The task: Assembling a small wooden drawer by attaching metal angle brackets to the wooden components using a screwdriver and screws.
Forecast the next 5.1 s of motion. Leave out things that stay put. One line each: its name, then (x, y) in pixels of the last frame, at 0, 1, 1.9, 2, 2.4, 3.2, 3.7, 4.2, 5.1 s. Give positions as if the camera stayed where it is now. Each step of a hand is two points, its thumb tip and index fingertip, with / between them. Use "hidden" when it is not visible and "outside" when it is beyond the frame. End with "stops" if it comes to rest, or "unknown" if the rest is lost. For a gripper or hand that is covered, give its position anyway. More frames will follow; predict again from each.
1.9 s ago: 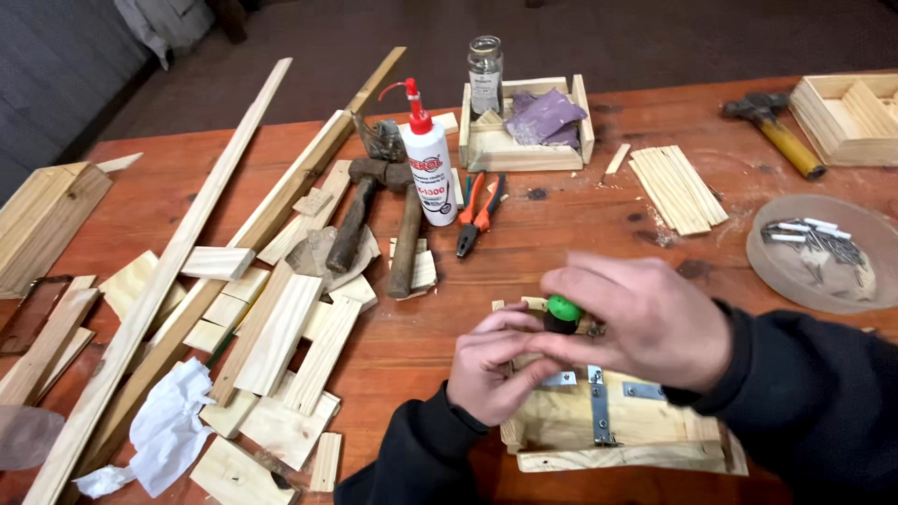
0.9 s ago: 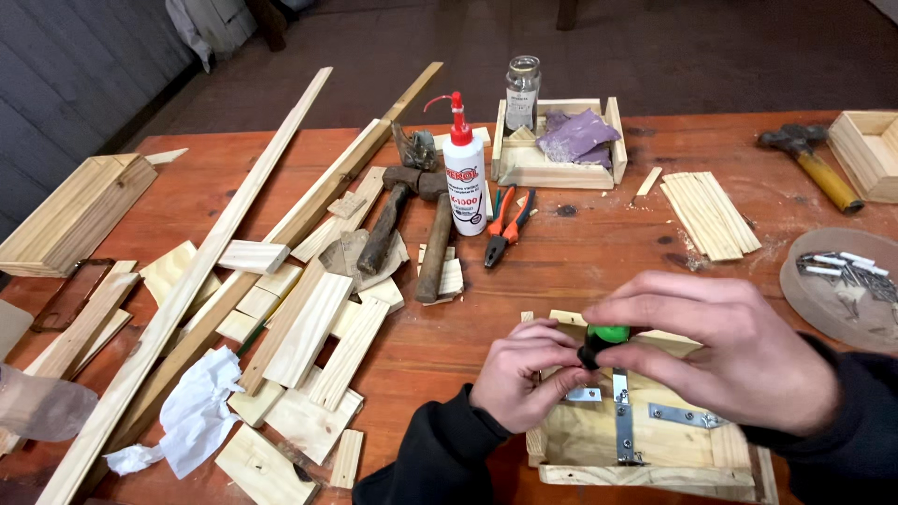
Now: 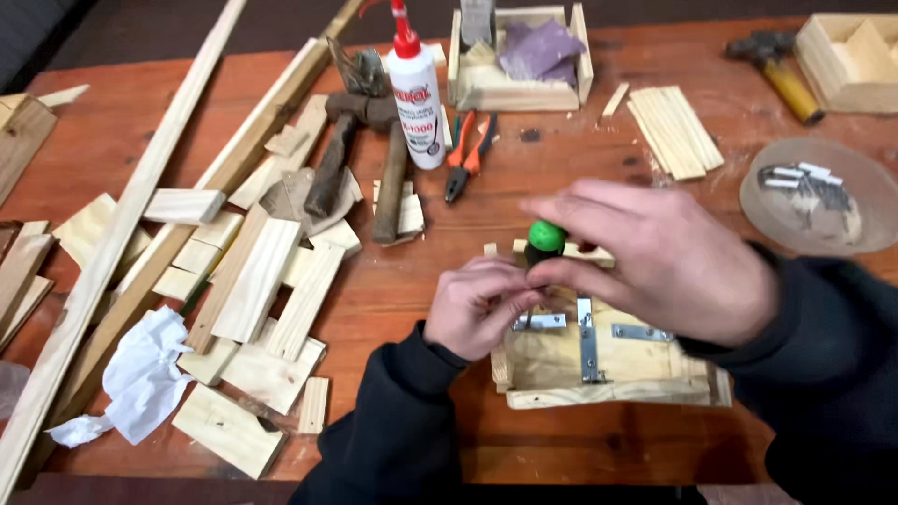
green and black screwdriver: (542, 252) (547, 267) (543, 276) (550, 282) (541, 259) (563, 280) (535, 278) (618, 317) (731, 371)
left hand: (539, 295)/(535, 292) (540, 308)/(544, 300) (545, 307)/(542, 299) (547, 307)/(542, 302) (539, 302)/(541, 300) (553, 302)/(561, 292) (543, 301)/(545, 306) (519, 297)/(537, 277) (692, 360)/(690, 354)
right hand: (541, 283)/(531, 220) (521, 292)/(565, 250) (542, 295)/(533, 239) (560, 296)/(552, 249) (522, 272)/(564, 237) (573, 290)/(550, 244) (528, 283)/(530, 248) (540, 296)/(559, 267) (734, 388)/(756, 387)

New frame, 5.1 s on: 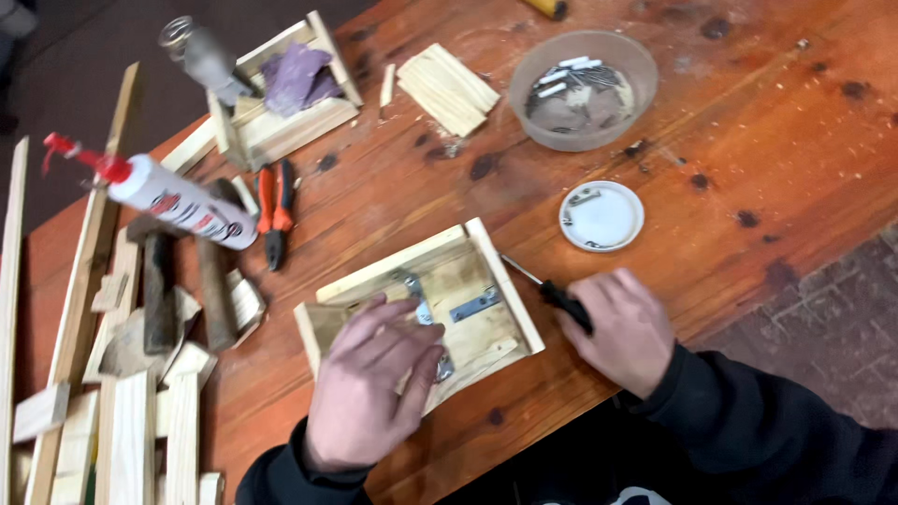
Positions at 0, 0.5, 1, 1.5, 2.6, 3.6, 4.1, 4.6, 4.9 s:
small metal screw: hidden hidden hidden (450, 306) (440, 324) hidden hidden hidden hidden
left hand: (437, 346)/(442, 337) (520, 305)/(513, 291) (523, 288)/(516, 269) (444, 312)/(445, 310) (446, 337)/(432, 334) (270, 335)/(277, 317) (278, 338)/(285, 323) (285, 335)/(297, 322) (287, 331)/(300, 320)
right hand: (560, 309)/(574, 300) (570, 230)/(577, 225) (575, 228)/(567, 223) (473, 303)/(460, 298) (457, 335)/(444, 343) (403, 332)/(411, 339) (402, 346)/(405, 337) (390, 347)/(397, 335) (390, 336)/(403, 334)

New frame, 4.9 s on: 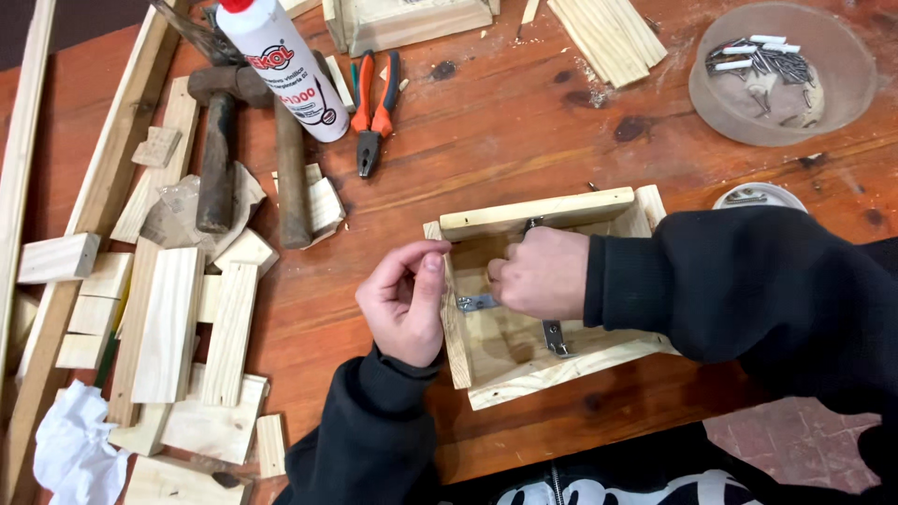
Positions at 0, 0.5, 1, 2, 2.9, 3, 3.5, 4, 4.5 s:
green and black screwdriver: (720, 304) (720, 304) (720, 304) (674, 238) (520, 235) (523, 243) (523, 261) (514, 248) (514, 261)
left hand: (437, 254)/(448, 245) (439, 253)/(450, 248) (441, 254)/(447, 250) (512, 247)/(512, 216) (525, 277)/(527, 269) (527, 282)/(529, 275) (522, 290)/(527, 290) (519, 283)/(529, 278) (519, 287)/(531, 275)
right hand: (502, 288)/(516, 289) (510, 290)/(517, 291) (624, 267)/(655, 262) (679, 240)/(773, 116) (518, 243)/(478, 178) (531, 251)/(480, 184) (519, 282)/(508, 231) (523, 247)/(490, 215) (539, 248)/(484, 216)

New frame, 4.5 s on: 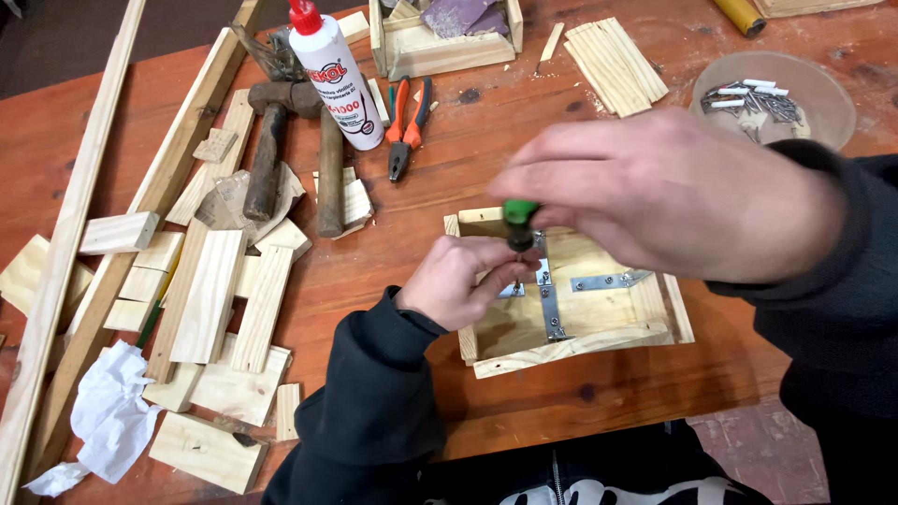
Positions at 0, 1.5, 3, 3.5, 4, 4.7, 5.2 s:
green and black screwdriver: (519, 233) (519, 222) (505, 223) (505, 226) (524, 227) (801, 238) (690, 283)
left hand: (524, 268)/(535, 259) (517, 265)/(523, 254) (513, 258)/(521, 266) (511, 260)/(519, 261) (513, 263)/(519, 267) (457, 249)/(439, 217) (457, 243)/(441, 206)
right hand: (538, 211)/(496, 183) (520, 211)/(507, 169) (488, 201)/(513, 173) (482, 205)/(520, 183) (484, 182)/(554, 166) (814, 289)/(881, 285) (690, 325)/(726, 321)

